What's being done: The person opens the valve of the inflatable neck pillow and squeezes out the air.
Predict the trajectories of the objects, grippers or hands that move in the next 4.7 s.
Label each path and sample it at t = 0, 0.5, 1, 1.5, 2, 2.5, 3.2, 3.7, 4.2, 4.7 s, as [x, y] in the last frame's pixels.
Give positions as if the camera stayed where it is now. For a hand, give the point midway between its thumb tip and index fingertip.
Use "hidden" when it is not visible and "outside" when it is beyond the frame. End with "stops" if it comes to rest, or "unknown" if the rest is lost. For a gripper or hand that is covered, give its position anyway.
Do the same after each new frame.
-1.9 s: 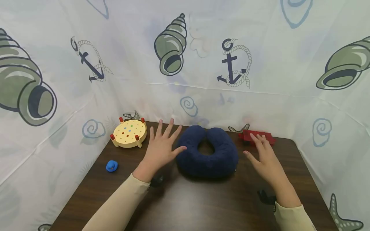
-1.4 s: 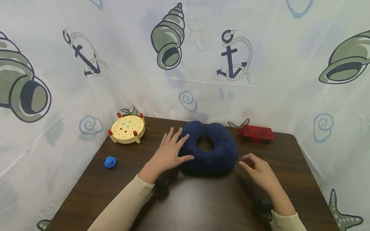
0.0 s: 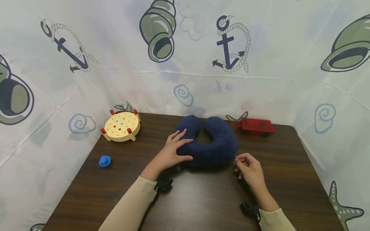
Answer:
left hand: [188, 149] [188, 146] [188, 146] [189, 144] [189, 144] [188, 144] [186, 147] [196, 161] [194, 153] [196, 157]
right hand: [230, 159] [225, 161] [213, 164] [194, 166] [179, 165] [177, 164] [210, 152] [210, 160] [208, 156] [208, 158]

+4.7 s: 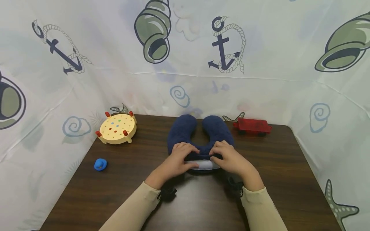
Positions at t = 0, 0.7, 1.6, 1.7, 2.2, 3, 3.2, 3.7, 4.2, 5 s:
right hand: [205, 159] [202, 155] [197, 162] [197, 162] [201, 158] [196, 159] stops

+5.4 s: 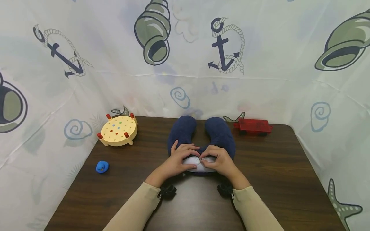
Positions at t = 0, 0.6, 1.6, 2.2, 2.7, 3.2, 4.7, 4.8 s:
left hand: [194, 162] [193, 162] [193, 161] [193, 162] [190, 155] [186, 153] unknown

